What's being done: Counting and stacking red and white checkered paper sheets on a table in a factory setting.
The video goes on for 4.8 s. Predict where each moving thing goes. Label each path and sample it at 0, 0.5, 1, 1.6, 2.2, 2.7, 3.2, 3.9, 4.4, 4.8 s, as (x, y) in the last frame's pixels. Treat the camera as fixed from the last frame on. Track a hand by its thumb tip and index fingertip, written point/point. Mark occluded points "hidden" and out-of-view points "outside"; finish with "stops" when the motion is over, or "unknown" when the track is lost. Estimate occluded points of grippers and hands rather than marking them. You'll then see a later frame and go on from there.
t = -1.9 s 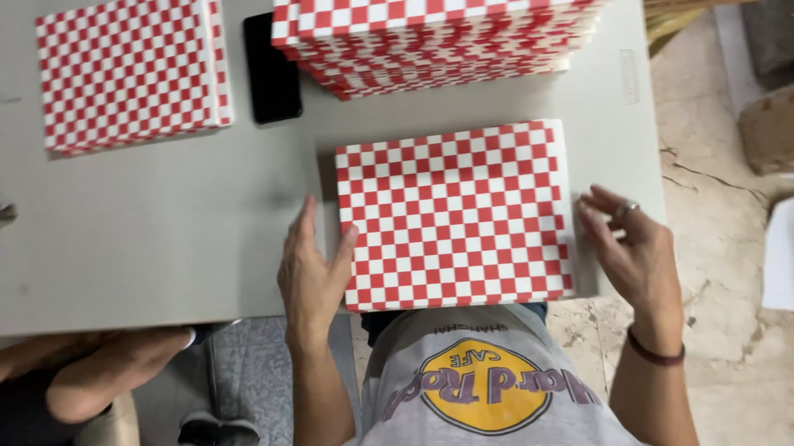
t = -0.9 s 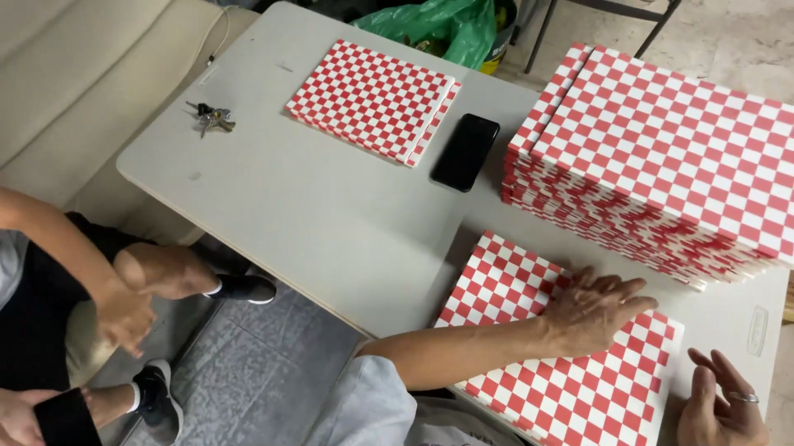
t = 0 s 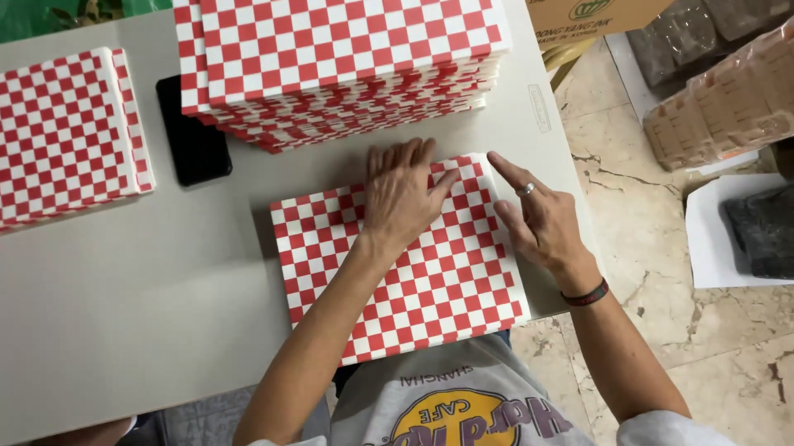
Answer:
bundle of red and white checkered paper sheets: (398, 258) (398, 258) (412, 260) (407, 250) (401, 275) (401, 281) (387, 289) (384, 284) (395, 311) (394, 319)
left hand: (458, 180)/(435, 149) (463, 189)/(432, 148) (316, 265)/(294, 262) (325, 262)/(306, 262) (316, 265)/(295, 260) (293, 273)/(313, 257) (319, 279)/(323, 264) (319, 286)/(322, 272) (334, 327)/(332, 281) (346, 333)/(335, 281)
right hand: (495, 203)/(490, 152) (490, 184)/(504, 160) (487, 199)/(506, 194) (487, 206)/(495, 206) (462, 229)/(453, 227) (478, 236)/(474, 233) (455, 334)/(437, 326) (486, 272)/(452, 243) (481, 263)/(465, 230) (477, 271)/(450, 245)

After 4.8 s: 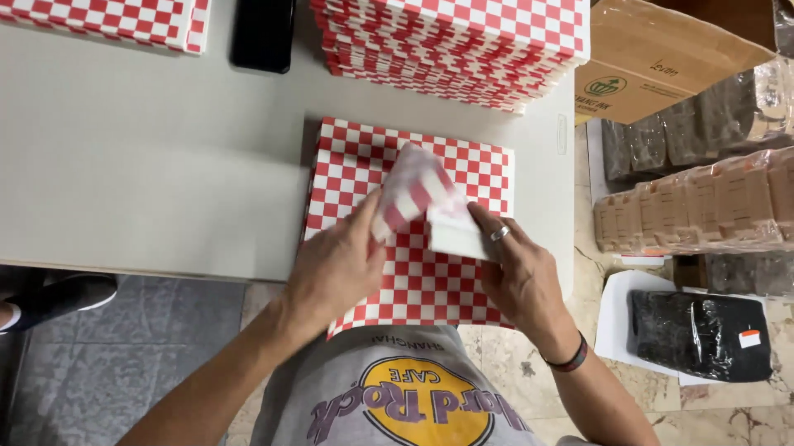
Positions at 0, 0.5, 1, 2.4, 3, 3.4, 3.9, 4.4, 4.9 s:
bundle of red and white checkered paper sheets: (422, 248) (419, 259) (432, 252) (427, 238) (432, 244) (422, 268) (432, 247) (429, 260) (435, 289)
left hand: (377, 244)/(378, 197) (376, 265)/(383, 213) (359, 216)/(353, 197) (368, 181)/(355, 187) (370, 210)/(381, 170) (395, 222)/(385, 202) (372, 214)/(363, 214) (363, 223)/(362, 221) (382, 262)/(410, 202)
right hand: (495, 238)/(479, 208) (477, 261)/(458, 206) (505, 226)/(502, 209) (502, 192)/(497, 213) (499, 212)/(497, 223) (480, 224)/(479, 193) (495, 201)/(485, 205) (484, 230)/(476, 215) (472, 241)/(465, 219)

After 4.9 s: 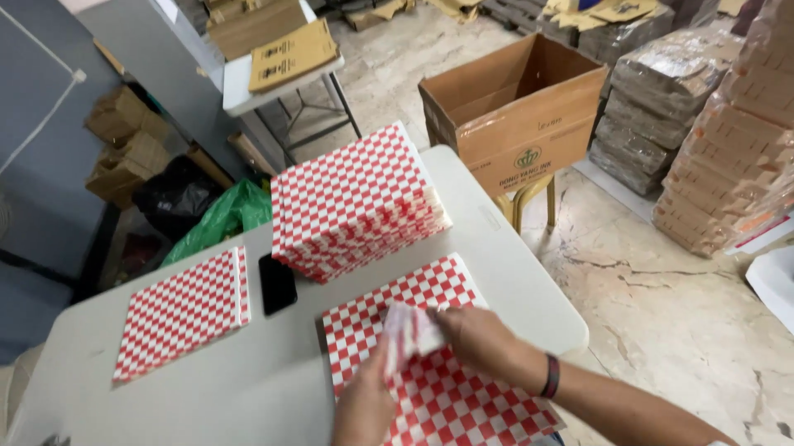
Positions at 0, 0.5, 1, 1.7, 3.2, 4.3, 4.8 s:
bundle of red and white checkered paper sheets: (440, 390) (400, 283) (403, 306) (401, 308) (393, 313) (392, 318) (405, 333)
left hand: (383, 389)/(383, 334) (336, 351)/(333, 333) (353, 360)/(335, 336) (334, 337)/(335, 346) (328, 346)/(310, 325) (336, 329)/(337, 341) (331, 346)/(311, 351)
right hand: (448, 335)/(430, 322) (461, 275)/(464, 277) (460, 300)/(456, 271) (460, 273)/(458, 273) (449, 278)/(449, 272) (433, 277)/(446, 281) (459, 279)/(479, 289)

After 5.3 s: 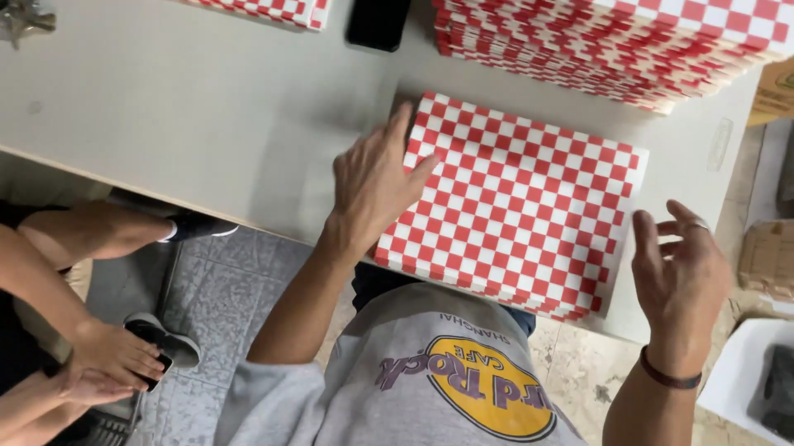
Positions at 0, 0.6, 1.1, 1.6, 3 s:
left hand: (443, 162)/(415, 111) (567, 141)/(526, 152) (559, 134)/(551, 120) (605, 158)/(610, 138) (596, 142)/(578, 169)
right hand: (636, 219)/(652, 224) (489, 315)/(496, 313) (520, 337)/(514, 331) (676, 186)/(676, 148) (685, 199)/(674, 149)

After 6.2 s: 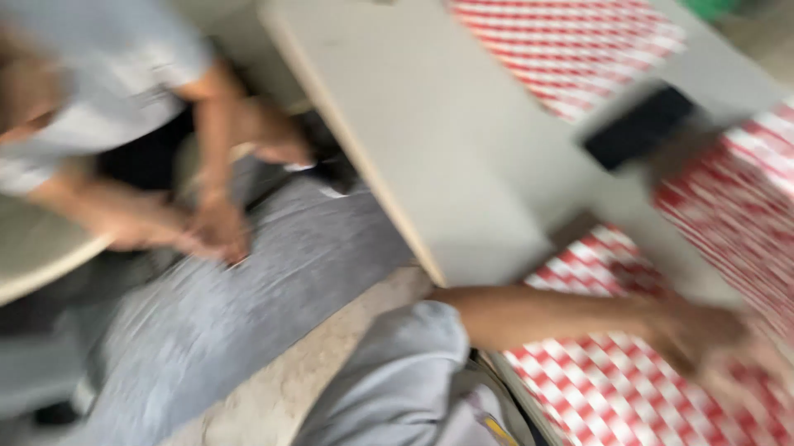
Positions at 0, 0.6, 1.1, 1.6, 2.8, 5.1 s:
bundle of red and white checkered paper sheets: (633, 372) (670, 375) (673, 374) (660, 369) (660, 371) (635, 349)
left hand: (755, 403)/(753, 382) (750, 364)/(778, 374) (758, 374)/(734, 367) (736, 376)/(747, 379) (771, 388)/(737, 377) (742, 363)/(754, 359)

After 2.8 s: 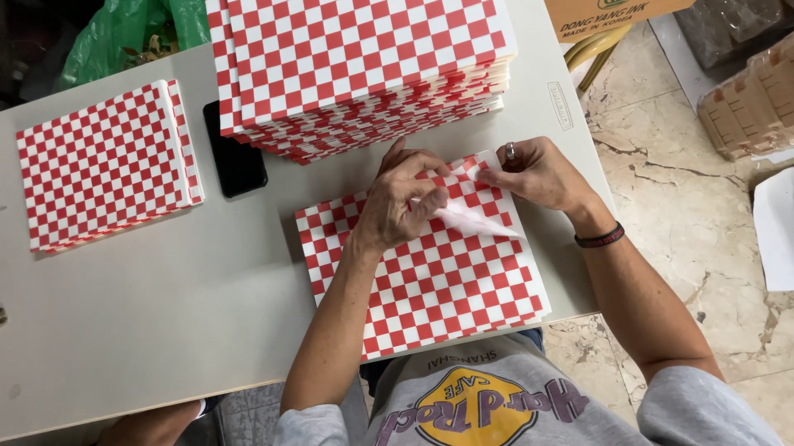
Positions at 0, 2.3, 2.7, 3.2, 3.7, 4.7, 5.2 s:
bundle of red and white checkered paper sheets: (423, 258) (416, 251) (426, 255) (434, 277) (431, 264) (432, 259) (431, 252)
left hand: (451, 195)/(441, 208) (443, 187)/(445, 174) (444, 189)/(451, 176) (461, 182)/(457, 187) (462, 186)/(460, 178) (433, 189)/(455, 175) (433, 189)/(457, 173)

